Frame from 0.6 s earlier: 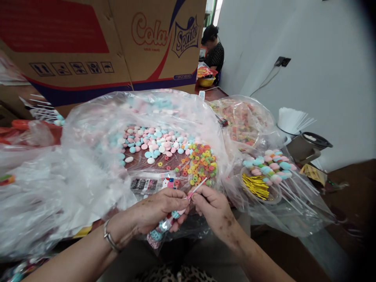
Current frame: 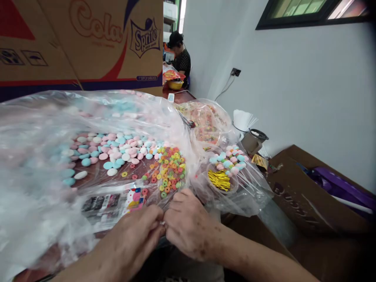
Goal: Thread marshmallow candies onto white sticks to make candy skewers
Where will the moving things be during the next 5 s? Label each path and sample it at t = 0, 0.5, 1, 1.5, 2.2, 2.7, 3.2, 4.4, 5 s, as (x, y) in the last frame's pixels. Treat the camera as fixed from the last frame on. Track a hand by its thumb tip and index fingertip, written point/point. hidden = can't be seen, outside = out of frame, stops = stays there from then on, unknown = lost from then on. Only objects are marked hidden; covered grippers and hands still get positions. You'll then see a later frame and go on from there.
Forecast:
wrapped marshmallow skewer: (163, 225) (147, 210) (147, 208) (147, 228) (143, 223) (158, 203) (148, 185) hidden hidden
gold twist tie: hidden hidden (221, 172) (161, 198) (155, 200) hidden hidden hidden hidden
clear printed candy wrapper: (113, 203) (113, 203) (113, 203) (113, 203) (113, 203) (113, 203) (113, 203) (113, 203) (125, 204)
left hand: (165, 229)/(164, 238) (146, 212)/(144, 225) (149, 210)/(144, 222) (166, 198)/(158, 203) (161, 206)/(155, 206) (155, 213)/(160, 217) (137, 177)/(150, 187) unknown
right hand: (162, 227)/(171, 234) (222, 172)/(218, 173) (223, 170)/(218, 171) (165, 199)/(163, 211) (162, 212)/(159, 212) (164, 210)/(160, 213) (157, 187)/(154, 194) (141, 217)/(143, 230) (139, 235)/(142, 248)

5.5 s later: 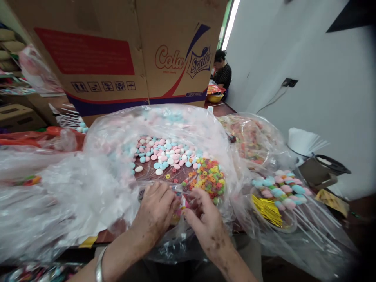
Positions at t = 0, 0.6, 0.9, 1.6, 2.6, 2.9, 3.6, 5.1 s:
clear printed candy wrapper: (176, 202) (196, 215) (205, 217) (191, 209) (192, 210) (187, 204) (180, 215) (183, 232)
pastel marshmallow skewer: hidden hidden hidden (299, 184) (298, 184) (321, 181) (224, 211) (205, 226)
left hand: (175, 195)/(173, 206) (187, 211)/(179, 222) (194, 214)/(188, 222) (183, 211)/(183, 217) (185, 210)/(182, 218) (183, 206)/(176, 213) (181, 210)/(174, 219) (193, 252)/(189, 240)
right hand: (187, 209)/(188, 195) (206, 209)/(202, 217) (219, 210)/(216, 225) (309, 215)/(301, 214) (320, 205)/(315, 207) (361, 221)/(344, 216) (271, 223)/(256, 216) (246, 217)/(250, 234)

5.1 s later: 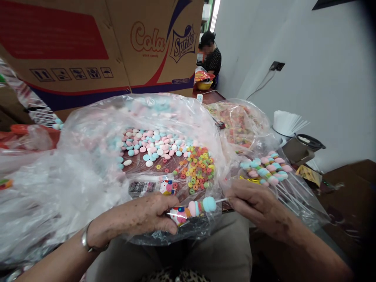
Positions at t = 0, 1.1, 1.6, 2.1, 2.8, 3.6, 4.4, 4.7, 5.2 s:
clear printed candy wrapper: (170, 215) (170, 214) (164, 222) (167, 221) (167, 219) (165, 223) (168, 222) (166, 234) (170, 228)
pastel marshmallow skewer: (193, 208) (177, 212) (172, 217) (174, 218) (173, 216) (170, 220) (172, 219) (168, 234) (170, 228)
left hand: (182, 232)/(179, 222) (193, 230)/(182, 219) (186, 244)/(181, 225) (189, 250)/(181, 222) (189, 236)/(179, 220) (184, 250)/(173, 227) (192, 239)/(185, 220) (193, 214)/(185, 227) (188, 193)/(185, 213)
right hand: (231, 195)/(235, 210) (210, 200)/(215, 213) (205, 197)/(210, 208) (208, 204)/(213, 216) (207, 209)/(211, 221) (197, 207)/(204, 214) (199, 203)/(204, 213) (187, 214)/(193, 221) (189, 194)/(188, 201)

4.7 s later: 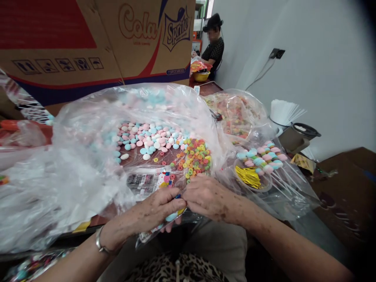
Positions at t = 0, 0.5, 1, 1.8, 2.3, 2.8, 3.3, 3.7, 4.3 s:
clear printed candy wrapper: (163, 221) (167, 215) (173, 208) (163, 216) (181, 220) (173, 202) (175, 206) (173, 211) (181, 205)
pastel marshmallow skewer: (164, 220) (167, 215) (173, 208) (163, 216) (181, 220) (173, 202) (175, 206) (173, 211) (181, 205)
gold twist tie: hidden hidden hidden hidden hidden hidden hidden (253, 166) (187, 187)
left hand: (189, 201)/(182, 214) (184, 182)/(182, 201) (185, 184)/(180, 191) (184, 197)/(179, 212) (196, 216)/(185, 223) (182, 196)/(181, 205) (186, 198)/(181, 208) (187, 197)/(181, 207) (191, 185)/(187, 190)
right hand: (184, 202)/(189, 208) (185, 183)/(184, 190) (183, 189)/(186, 191) (192, 188)/(186, 193) (191, 211)/(194, 213) (252, 172)/(249, 173) (253, 170)/(252, 174) (257, 166)/(254, 170) (193, 186)/(194, 198)

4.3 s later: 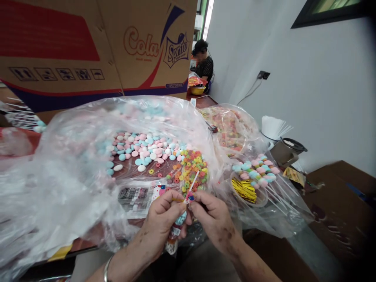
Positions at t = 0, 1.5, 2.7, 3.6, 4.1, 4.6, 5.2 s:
clear printed candy wrapper: (178, 225) (155, 196) hidden hidden hidden hidden hidden
pastel marshmallow skewer: (178, 225) (155, 196) hidden hidden hidden hidden hidden
clear printed candy wrapper: (142, 195) (142, 195) (142, 195) (156, 197) (169, 201) (168, 198) (168, 202)
left hand: (190, 202)/(185, 206) (133, 165)/(166, 180) (101, 215)/(100, 214) (160, 191)/(157, 186) (171, 202)/(158, 219) (169, 196)/(166, 205) (170, 204)/(165, 215)
right hand: (191, 203)/(192, 216) (176, 198)/(175, 208) (169, 219)/(170, 229) (169, 193)/(166, 197) (180, 195)/(184, 210) (248, 176)/(237, 175) (266, 187)/(267, 182)

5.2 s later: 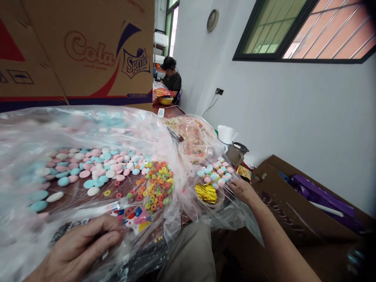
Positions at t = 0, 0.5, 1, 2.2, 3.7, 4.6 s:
clear printed candy wrapper: (122, 228) (118, 224) (115, 230) (111, 250) (108, 261) (120, 240)
pastel marshmallow skewer: (219, 172) (228, 167) (182, 201) (142, 227) (118, 251) (122, 237)
left hand: (123, 230)/(117, 245) (118, 227)/(114, 243) (112, 230)/(112, 241) (124, 253)/(115, 259) (133, 271)/(126, 260) (132, 210)/(127, 231)
right hand: (225, 186)/(226, 182) (244, 180)/(242, 184) (211, 200)/(206, 200) (178, 206)/(176, 213) (155, 225)/(158, 235) (131, 216)/(139, 197)

